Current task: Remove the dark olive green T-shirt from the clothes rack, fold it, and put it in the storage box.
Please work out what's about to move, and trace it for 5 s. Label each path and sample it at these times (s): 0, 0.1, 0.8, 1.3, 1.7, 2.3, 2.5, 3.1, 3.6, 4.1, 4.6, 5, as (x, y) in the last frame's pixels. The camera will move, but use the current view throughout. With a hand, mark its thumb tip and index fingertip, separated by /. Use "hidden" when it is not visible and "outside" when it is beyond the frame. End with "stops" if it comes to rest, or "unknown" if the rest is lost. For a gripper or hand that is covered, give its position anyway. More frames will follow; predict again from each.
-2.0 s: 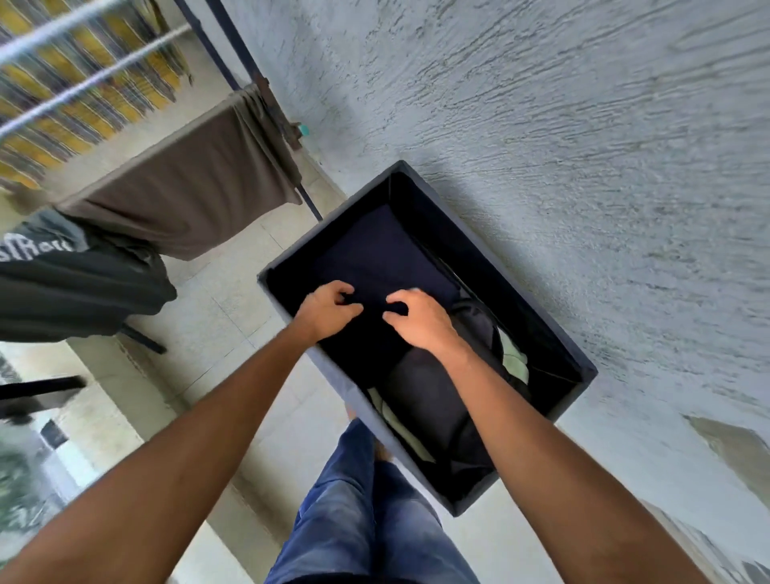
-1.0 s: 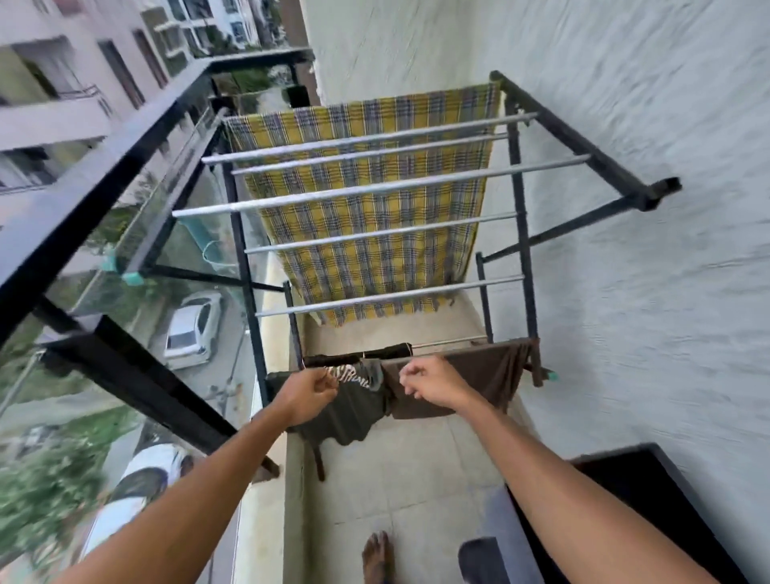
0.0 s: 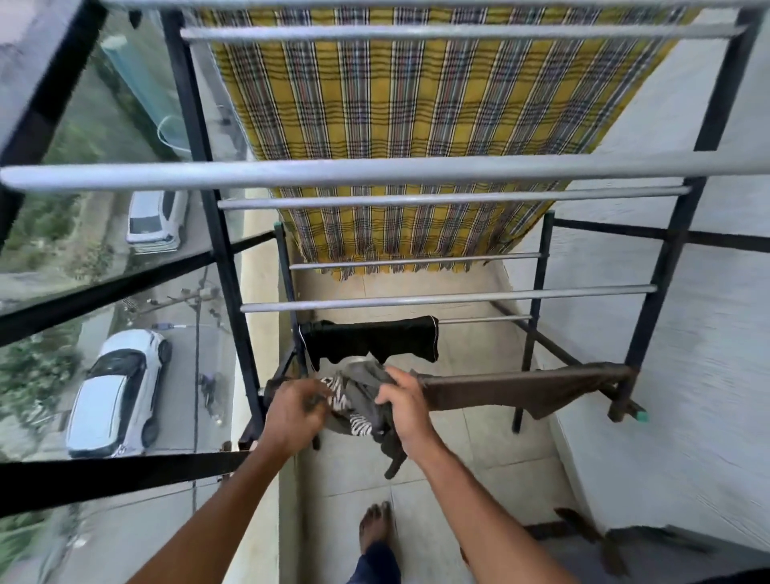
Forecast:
dark olive green T-shirt: (357, 403) (360, 411) outside outside outside outside outside outside outside outside outside outside
left hand: (324, 405)/(337, 397) (341, 406)/(339, 370) outside outside outside unknown
right hand: (376, 396)/(366, 388) (371, 406)/(354, 390) outside outside outside outside outside unknown

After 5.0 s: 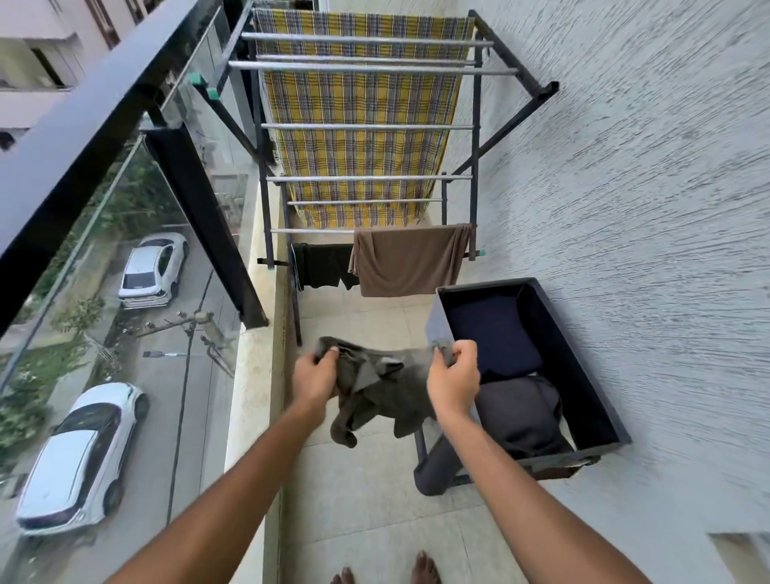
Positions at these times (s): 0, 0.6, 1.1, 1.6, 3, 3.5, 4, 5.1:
dark olive green T-shirt: (383, 385) (374, 415) (367, 398) (368, 393) (443, 286) (620, 88) (559, 367) (512, 354)
left hand: (334, 349)/(337, 351) (373, 354)/(370, 369) (376, 364)/(380, 376) (362, 404)/(358, 364) (409, 194)/(407, 202) (583, 43)/(598, 48) (585, 428)/(576, 428) (512, 401)/(494, 383)
right hand: (443, 351)/(448, 358) (381, 357)/(385, 357) (364, 370)/(365, 362) (389, 353)/(376, 343) (474, 222)/(467, 202) (653, 74)/(651, 56) (626, 413)/(625, 419) (547, 397)/(535, 383)

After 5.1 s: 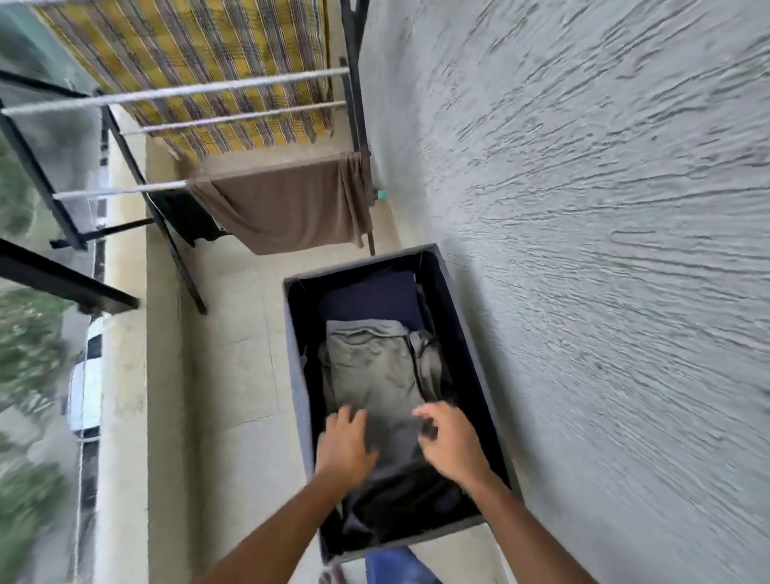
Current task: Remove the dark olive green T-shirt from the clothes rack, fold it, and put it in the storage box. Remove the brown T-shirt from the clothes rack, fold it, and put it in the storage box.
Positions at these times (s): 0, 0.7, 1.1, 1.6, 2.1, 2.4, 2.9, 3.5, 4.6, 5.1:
dark olive green T-shirt: (380, 379) (378, 369) (377, 355) (386, 348) (391, 344) (397, 338) (362, 344) (372, 339) stops
brown T-shirt with orange print: (289, 205) (289, 205) (289, 205) (289, 205) (289, 205) (289, 205) (289, 205) (289, 205) (257, 178) (246, 222)
left hand: (376, 447)/(362, 413) (361, 434)/(368, 420) (333, 328)/(337, 307) (359, 402)/(368, 340) (358, 384)/(368, 332) (346, 320)/(383, 302) (323, 339)/(363, 313) (270, 284)/(281, 285) (180, 183)/(197, 176) (196, 198)/(205, 207)
right hand: (424, 439)/(412, 416) (412, 406)/(408, 405) (401, 316)/(403, 305) (396, 360)/(425, 374) (388, 338)/(407, 356) (385, 343)/(405, 330) (356, 371)/(380, 355) (330, 321)/(325, 318) (319, 166)/(318, 165) (266, 215)/(276, 217)

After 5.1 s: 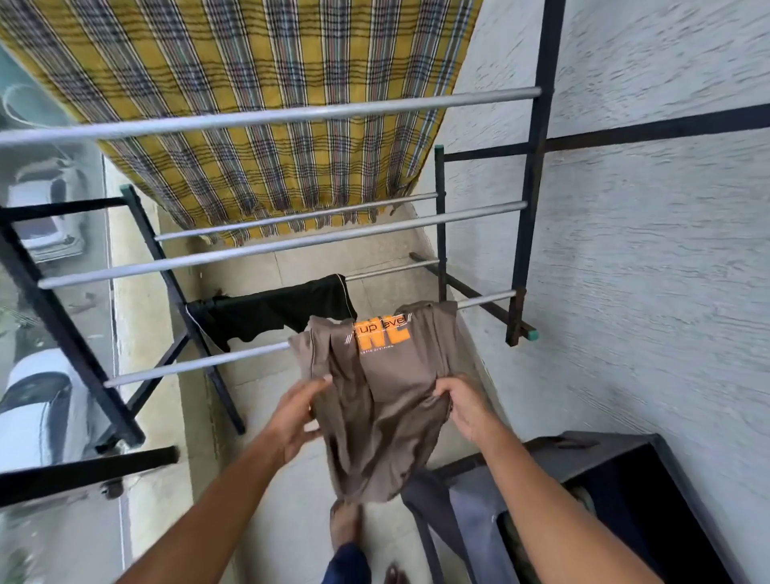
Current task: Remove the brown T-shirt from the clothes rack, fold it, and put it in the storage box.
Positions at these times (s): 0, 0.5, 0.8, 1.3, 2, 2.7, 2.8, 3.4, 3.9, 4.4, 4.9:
brown T-shirt with orange print: (383, 391) (371, 342) (367, 353) (364, 357) (367, 469) outside outside outside outside outside outside
left hand: (332, 379)/(334, 382) (313, 387)/(310, 374) (309, 355)/(319, 358) (252, 359)/(256, 340) (219, 469)/(225, 419) outside outside outside outside outside outside
right hand: (432, 398)/(430, 389) (427, 358)/(425, 351) (429, 348)/(418, 345) (485, 342)/(484, 337) (534, 442)/(503, 402) outside outside outside outside outside outside

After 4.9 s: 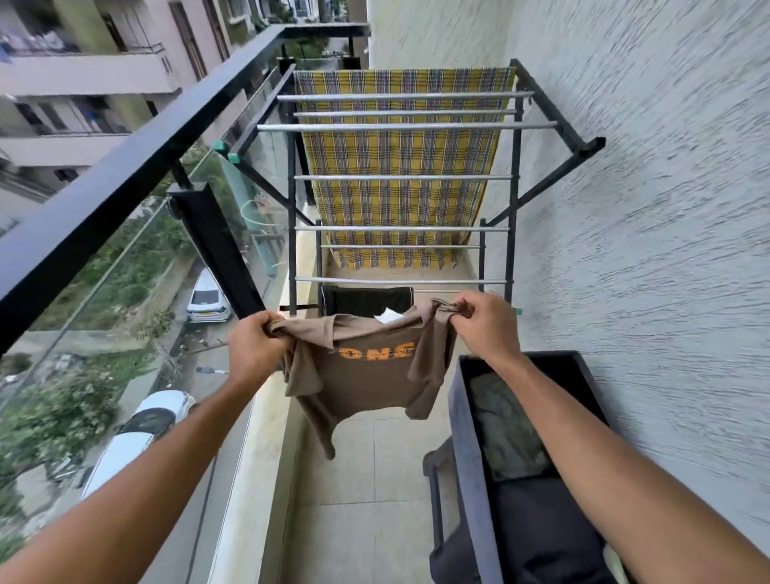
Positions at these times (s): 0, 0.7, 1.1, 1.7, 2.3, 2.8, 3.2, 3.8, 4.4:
brown T-shirt with orange print: (367, 367) (364, 396) (334, 404) (335, 414) (351, 381) (362, 409) (344, 402) (341, 418) (361, 408)
left hand: (284, 340)/(290, 328) (307, 329)/(311, 329) (341, 345)/(340, 341) (324, 351)/(326, 344) (338, 374)/(348, 355) (357, 340)/(359, 345) (347, 362)/(348, 363) (321, 365)/(320, 370) (342, 351)/(347, 348)
right hand: (449, 312)/(453, 317) (423, 316)/(425, 314) (352, 345)/(352, 341) (322, 351)/(319, 326) (377, 334)/(361, 319) (390, 357)/(380, 334) (397, 359)/(379, 366) (381, 376)/(368, 375) (400, 370)/(401, 373)

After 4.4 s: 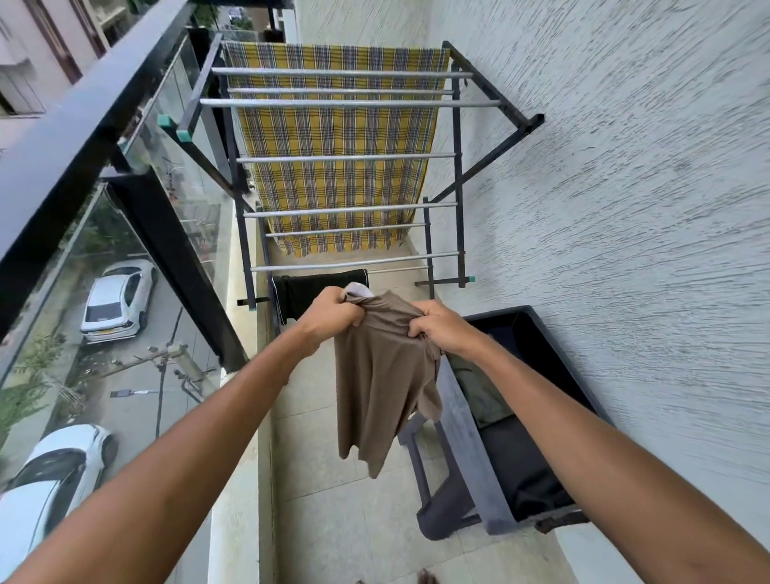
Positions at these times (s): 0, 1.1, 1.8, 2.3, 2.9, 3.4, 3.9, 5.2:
brown T-shirt with orange print: (383, 373) (602, 140) (586, 456) (545, 414) (501, 385) (493, 388) (496, 372) (487, 358)
left hand: (357, 323)/(360, 320) (567, 99)/(617, 83) (624, 547)/(661, 544) (504, 398)/(507, 403) (488, 381)/(475, 360) (514, 461)/(504, 428) (499, 401)/(490, 397) (493, 375)/(495, 386)
right hand: (412, 333)/(413, 336) (685, 85)/(684, 76) (683, 505)/(698, 522) (572, 394)/(570, 398) (520, 371)/(514, 363) (543, 457)/(529, 439) (537, 385)/(521, 384) (515, 363)/(516, 378)

